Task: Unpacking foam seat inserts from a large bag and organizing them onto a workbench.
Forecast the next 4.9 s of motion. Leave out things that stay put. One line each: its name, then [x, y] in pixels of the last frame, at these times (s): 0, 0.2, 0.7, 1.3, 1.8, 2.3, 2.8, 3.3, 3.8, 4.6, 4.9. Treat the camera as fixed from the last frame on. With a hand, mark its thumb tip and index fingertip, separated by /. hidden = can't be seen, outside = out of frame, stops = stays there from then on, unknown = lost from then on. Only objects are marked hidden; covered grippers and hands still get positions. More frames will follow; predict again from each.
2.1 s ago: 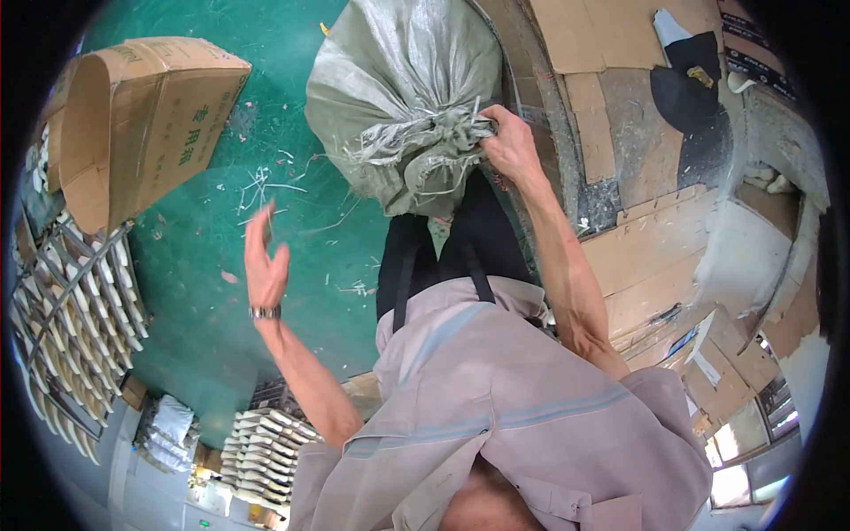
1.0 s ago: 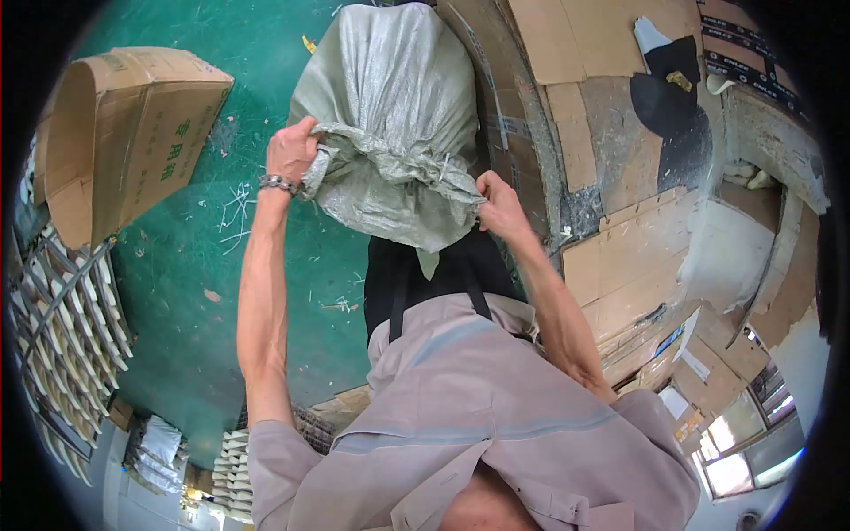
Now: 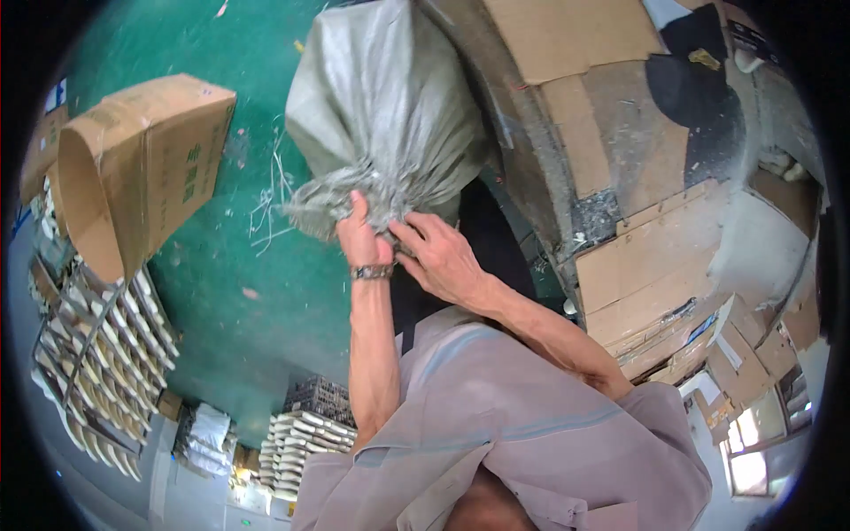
green woven sack: [382, 117] [377, 117] [400, 99] [357, 130] [349, 145] [333, 155] [332, 153] [331, 150] [351, 135] [356, 123] [365, 127]
yellow utility knife: [705, 60] [705, 60] [713, 74] [433, 183] [411, 234] [384, 214] [379, 218] [425, 203] [437, 207] [452, 142] [674, 59]
left hand: [354, 192]/[360, 184] [331, 203]/[348, 189] [334, 204]/[350, 185] [323, 232]/[336, 210] [335, 242]/[352, 223] [360, 231]/[377, 220] [378, 229]/[390, 220] [399, 226]/[409, 225] [414, 224]/[421, 226] [432, 143]/[423, 142] [386, 164]/[387, 159]
right hand: [406, 253]/[399, 223] [503, 157]/[512, 138] [697, 53]/[691, 57] [469, 204]/[446, 195] [431, 240]/[443, 235] [429, 214]/[417, 184] [424, 219]/[410, 193] [464, 214]/[464, 189] [452, 231]/[464, 209] [484, 164]/[483, 138] [677, 97]/[682, 92]

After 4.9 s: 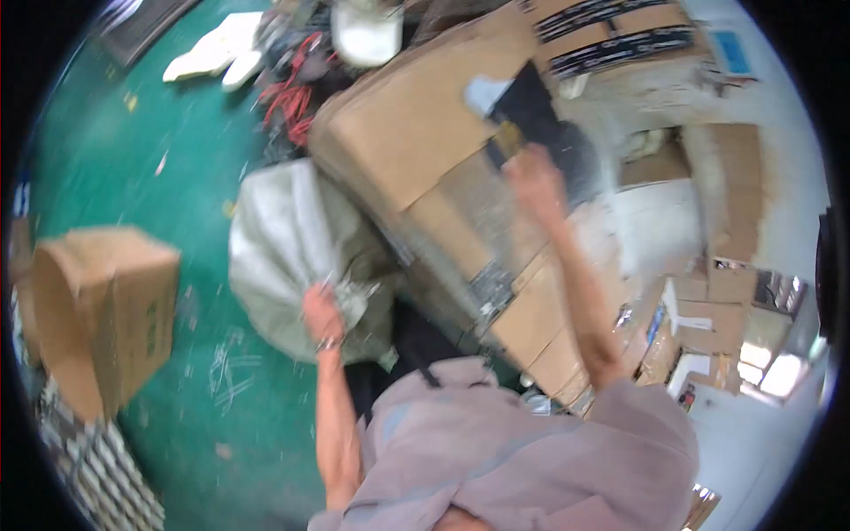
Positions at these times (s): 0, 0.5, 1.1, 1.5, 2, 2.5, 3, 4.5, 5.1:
green woven sack: [312, 259] [329, 235] [326, 250] [307, 264] [336, 237] [310, 238] [288, 262] [300, 259] [282, 290]
yellow utility knife: [509, 138] [574, 142] [567, 138] stops
left hand: [332, 286]/[333, 282] [323, 311]/[287, 289] [330, 305]/[329, 312] [237, 247]/[229, 250] [316, 267]/[271, 276] [196, 287]/[201, 276] [203, 276]/[210, 270] [255, 365]/[256, 354] [241, 359]/[240, 363]
right hand: [520, 164]/[528, 157] [580, 121]/[573, 125] [348, 309]/[348, 298] [393, 280]/[410, 288] [405, 268]/[395, 259] [454, 266]/[432, 270] [418, 267]/[403, 281] [280, 123]/[285, 119] [318, 297]/[304, 288]

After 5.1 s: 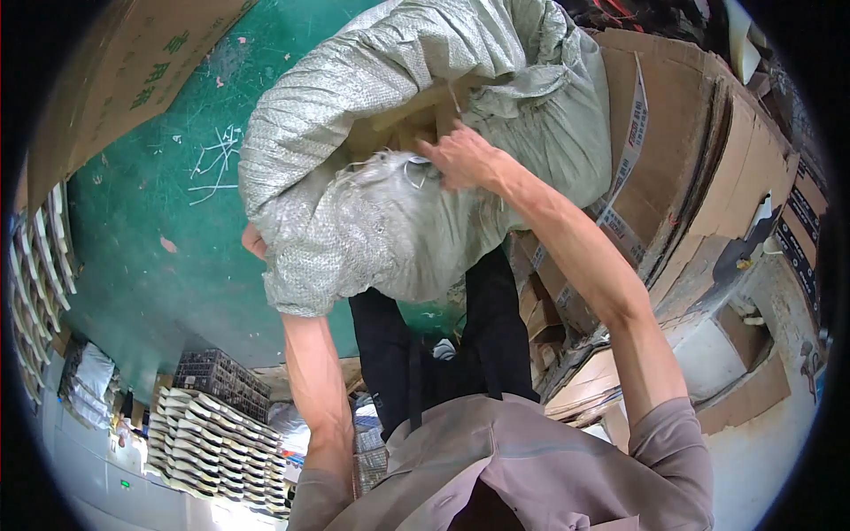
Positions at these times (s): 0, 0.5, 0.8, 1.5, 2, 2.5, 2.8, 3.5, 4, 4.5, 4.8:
green woven sack: [422, 146] [452, 156] [451, 154] [461, 155] [429, 104] stops
stack of cream foam seat inserts: hidden hidden hidden [423, 217] [422, 217] [407, 229] [399, 236] [441, 268] [503, 460] [575, 530] [574, 519]
left hand: [271, 215]/[263, 216] [264, 222]/[268, 202] [310, 235]/[306, 214] [382, 245]/[383, 189] [393, 185]/[391, 157] [385, 239]/[370, 202] [393, 228]/[378, 197] [444, 269]/[415, 243] [498, 506]/[472, 496] outside outside/[599, 524]
right hand: [450, 183]/[434, 154] [507, 341]/[507, 329] [450, 282]/[449, 279] [461, 219]/[466, 198] [444, 233]/[448, 224] [445, 242]/[440, 248] [437, 245]/[427, 250] [478, 274]/[460, 271] [542, 450]/[524, 407] [561, 508]/[559, 482] [565, 530]/[577, 497]

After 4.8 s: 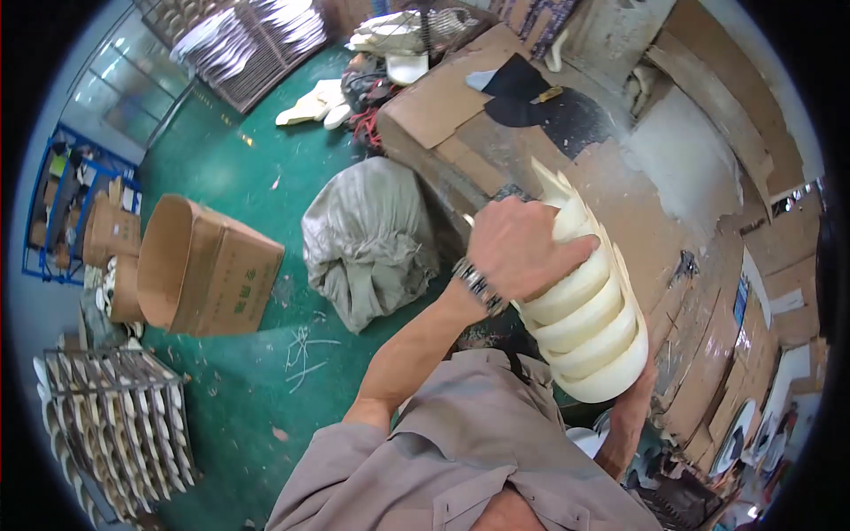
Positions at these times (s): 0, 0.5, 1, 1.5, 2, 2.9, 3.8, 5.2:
stack of cream foam seat inserts: [578, 292] [646, 252] [618, 212] [572, 193] [583, 199] [693, 268] [679, 279] [672, 269]
left hand: [594, 244]/[550, 232] [679, 192]/[635, 181] [590, 120]/[576, 132] [521, 145]/[527, 164] [524, 181]/[530, 200] [655, 220]/[638, 218] [646, 236]/[639, 233] [656, 241]/[636, 215]
right hand: [657, 351]/[637, 317] [662, 313]/[679, 289] [660, 235]/[657, 209] [614, 179]/[613, 174] [624, 192]/[616, 194] [716, 296]/[706, 293] [700, 324]/[687, 313] [697, 306]/[681, 302]

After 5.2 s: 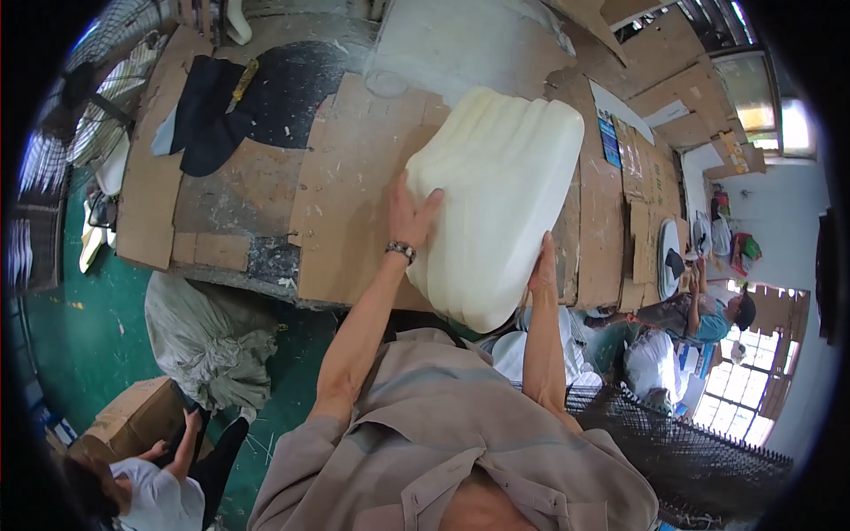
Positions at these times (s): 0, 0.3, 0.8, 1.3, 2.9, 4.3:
green woven sack: [210, 339] [210, 339] [210, 339] [210, 356] [218, 364] [191, 345]
stack of cream foam seat inserts: [491, 206] [473, 195] [468, 203] stops
left hand: [448, 199]/[408, 173] [430, 203]/[418, 190] [279, 349]/[274, 353] [233, 330]/[240, 333] [167, 317]/[161, 312] [196, 349]/[180, 342]
right hand: [547, 231]/[526, 224] [525, 218]/[521, 212] [524, 229]/[552, 207] [280, 379]/[272, 367] [208, 283]/[206, 279] [200, 329]/[181, 329]

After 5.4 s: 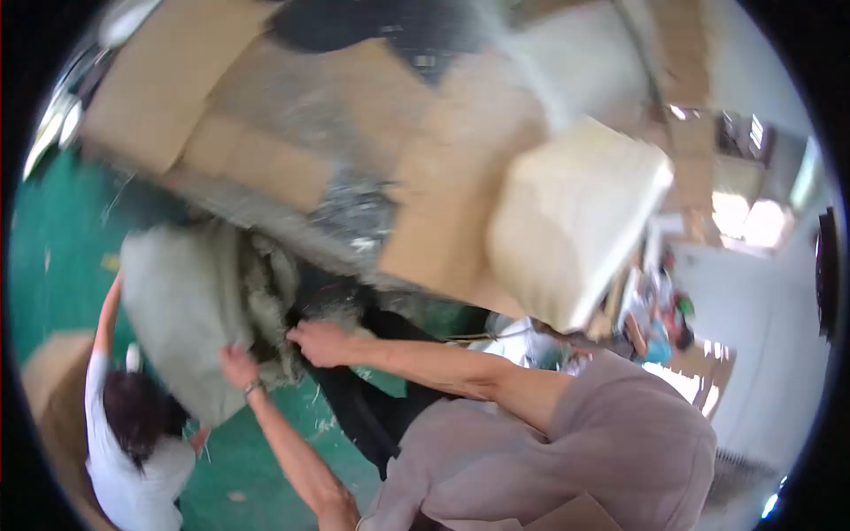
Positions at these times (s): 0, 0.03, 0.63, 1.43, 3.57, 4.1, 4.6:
green woven sack: [206, 312] [214, 289] [242, 345] [149, 431] hidden hidden [51, 295]
left hand: [242, 329]/[235, 327] [236, 334]/[228, 330] [359, 334]/[349, 323] [304, 391]/[283, 385] unknown
right hand: [309, 334]/[293, 321] [322, 343]/[306, 330] [644, 266]/[663, 249] [631, 257]/[653, 242] unknown

